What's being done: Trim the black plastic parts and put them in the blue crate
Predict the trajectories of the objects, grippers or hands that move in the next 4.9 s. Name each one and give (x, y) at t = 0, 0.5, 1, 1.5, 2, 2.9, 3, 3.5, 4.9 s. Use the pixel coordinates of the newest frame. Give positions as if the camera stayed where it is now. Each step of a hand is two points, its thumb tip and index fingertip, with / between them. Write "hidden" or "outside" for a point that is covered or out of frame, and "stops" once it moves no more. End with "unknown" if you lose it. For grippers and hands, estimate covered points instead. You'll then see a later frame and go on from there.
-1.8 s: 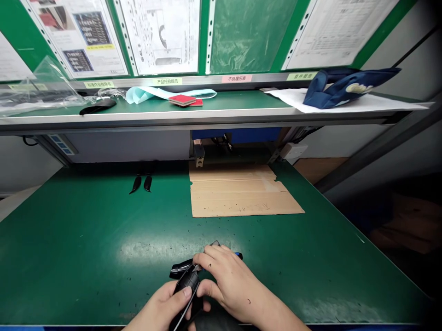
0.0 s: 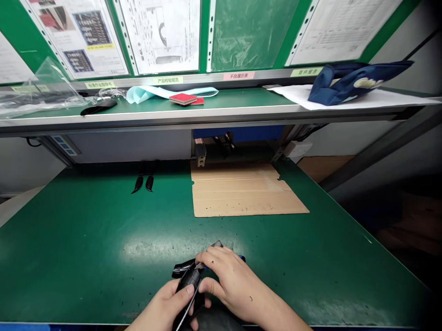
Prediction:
blue utility knife: (224, 261) (224, 260) (223, 257) (223, 257) (225, 257) (224, 275) (223, 269) (215, 274) (215, 283)
curved black plastic part: (187, 292) (187, 291) (186, 288) (186, 293) (188, 300) (190, 309) (189, 306) (188, 302) (174, 289)
left hand: (194, 281)/(193, 305) (195, 279)/(200, 298) (192, 278)/(202, 287) (195, 283)/(198, 304) (195, 291)/(200, 311) (197, 303)/(196, 327) (196, 302)/(197, 322) (197, 295)/(201, 300) (180, 271)/(181, 299)
right hand: (197, 281)/(199, 269) (197, 280)/(198, 266) (197, 276)/(197, 261) (201, 294)/(198, 265) (197, 303)/(207, 276) (200, 318)/(208, 299) (205, 316)/(205, 289) (199, 284)/(200, 281) (196, 295)/(202, 292)

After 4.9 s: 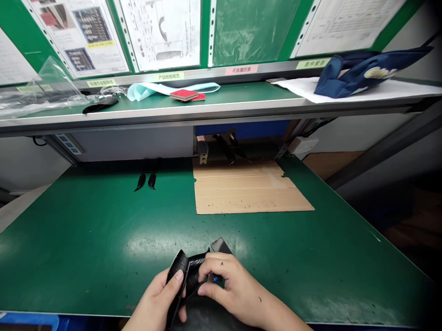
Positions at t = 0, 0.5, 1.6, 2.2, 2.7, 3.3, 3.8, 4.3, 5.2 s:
blue utility knife: (216, 279) (220, 260) (221, 259) (221, 259) (221, 260) (222, 259) (221, 259) (220, 258) (225, 247)
curved black plastic part: (176, 283) (177, 281) (180, 281) (180, 282) (180, 282) (180, 281) (180, 280) (180, 277) (182, 272)
left hand: (182, 266)/(183, 293) (185, 264)/(181, 289) (188, 264)/(184, 287) (187, 265)/(186, 287) (187, 265)/(187, 287) (188, 264)/(187, 288) (188, 264)/(187, 287) (187, 262)/(186, 284) (187, 261)/(195, 255)
right hand: (198, 290)/(204, 287) (197, 288)/(201, 270) (198, 284)/(203, 271) (197, 282)/(207, 275) (198, 278)/(206, 274) (199, 278)/(206, 275) (198, 276)/(206, 274) (197, 274)/(206, 273) (194, 278)/(201, 254)

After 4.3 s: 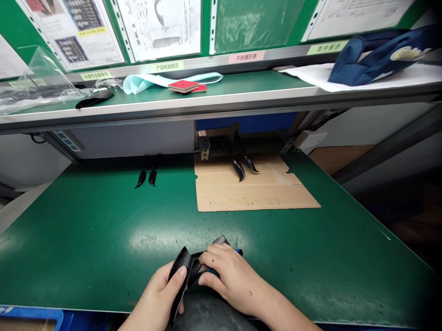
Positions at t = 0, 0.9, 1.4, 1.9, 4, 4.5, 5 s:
blue utility knife: (222, 259) (227, 248) (234, 251) (228, 263) hidden hidden hidden
curved black plastic part: (180, 279) (182, 275) (185, 282) (189, 288) outside hidden hidden
black plastic runner with molded parts: (235, 154) (235, 154) (235, 154) (235, 154) (235, 154) (235, 154) (235, 172)
left hand: (187, 264)/(187, 286) (187, 264)/(195, 257) (193, 271)/(201, 289) (195, 279)/(203, 289) unknown
right hand: (198, 276)/(207, 273) (194, 281)/(202, 255) (194, 277)/(209, 269) (196, 290)/(210, 290) outside outside outside/(396, 314)

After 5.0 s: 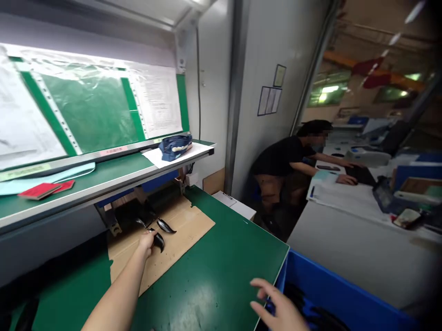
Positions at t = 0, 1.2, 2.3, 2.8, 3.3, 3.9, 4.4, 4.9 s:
black plastic runner with molded parts: (150, 230) hidden hidden hidden outside outside outside outside
right hand: (256, 301)/(252, 285) outside outside outside outside outside outside outside

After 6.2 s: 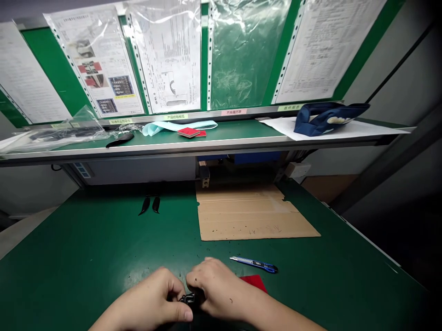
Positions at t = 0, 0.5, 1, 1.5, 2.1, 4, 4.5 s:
black plastic runner with molded parts: (185, 299) (172, 261) (166, 271) (140, 261) (167, 304) hidden hidden
pair of curved black plastic parts: hidden (220, 243) (185, 263) (189, 268) (197, 262) stops
pair of curved black plastic parts: hidden hidden hidden hidden (189, 321) (185, 283) (185, 294)
left hand: (195, 317)/(174, 315) (165, 255)/(161, 272) (167, 279)/(169, 278) (134, 264)/(135, 276) (178, 303)/(165, 321) (186, 271)/(195, 273) (179, 277)/(184, 266)
right hand: (196, 302)/(201, 297) (207, 245)/(206, 242) (182, 276)/(184, 256) (190, 288)/(186, 265) (193, 322)/(190, 322) unknown

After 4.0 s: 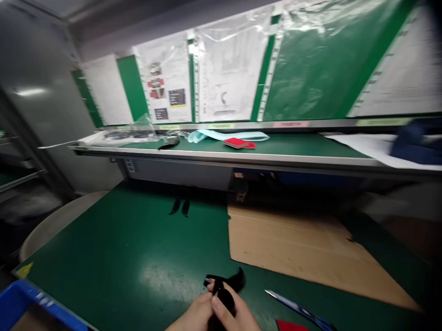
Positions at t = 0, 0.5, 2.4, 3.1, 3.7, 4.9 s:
blue utility knife: (300, 310) (298, 306) outside (284, 330) (280, 330) outside
pair of curved black plastic parts: (222, 304) (218, 315) outside outside outside outside
left hand: (225, 291)/(233, 296) (214, 294)/(215, 283) outside outside/(225, 322) (219, 322)/outside (216, 317)/(217, 316)

